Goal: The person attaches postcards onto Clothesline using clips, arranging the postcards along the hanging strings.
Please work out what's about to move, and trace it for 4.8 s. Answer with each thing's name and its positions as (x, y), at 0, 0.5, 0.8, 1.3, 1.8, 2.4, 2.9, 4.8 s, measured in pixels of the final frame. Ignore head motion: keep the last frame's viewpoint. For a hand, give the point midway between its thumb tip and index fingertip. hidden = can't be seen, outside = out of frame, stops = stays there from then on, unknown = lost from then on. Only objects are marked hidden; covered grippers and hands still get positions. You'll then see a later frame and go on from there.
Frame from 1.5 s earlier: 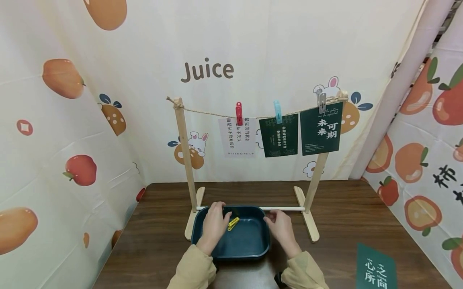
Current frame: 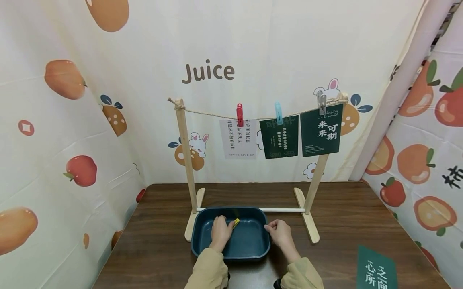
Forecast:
right hand: (268, 229) (268, 229) (268, 229) (268, 229) (269, 229) (276, 231) (295, 236) (384, 278)

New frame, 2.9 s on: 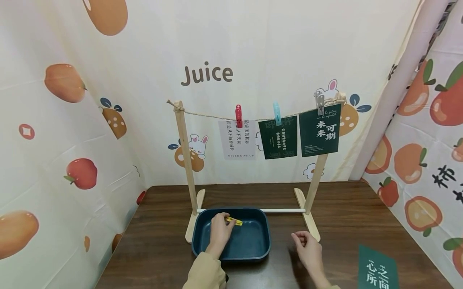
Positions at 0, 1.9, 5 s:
yellow clothespin: (234, 221) (230, 219) (215, 209)
dark green postcard reading 心之所向: (378, 271) (377, 269) (341, 241)
left hand: (233, 220) (229, 219) (216, 209)
right hand: (295, 237) (385, 278) (350, 235)

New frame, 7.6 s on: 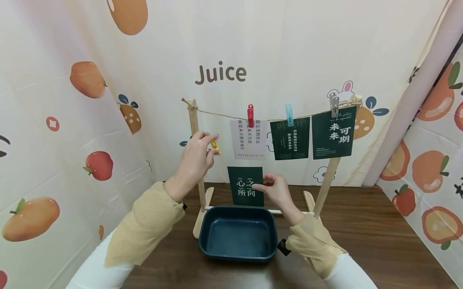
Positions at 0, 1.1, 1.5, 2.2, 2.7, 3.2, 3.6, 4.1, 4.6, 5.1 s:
yellow clothespin: (215, 146) (210, 125) (208, 113) (208, 102) (208, 102) (208, 103) (211, 105) (213, 107) (212, 111) (211, 114)
dark green postcard reading 心之所向: (246, 186) (223, 163) (218, 156) (210, 146) (208, 141) stops
left hand: (218, 144) (212, 122) (210, 110) (210, 98) (209, 97) (209, 96) (213, 99) (216, 98) (216, 100) (216, 103)
right hand: (255, 185) (232, 161) (227, 154) (219, 145) (217, 140) stops

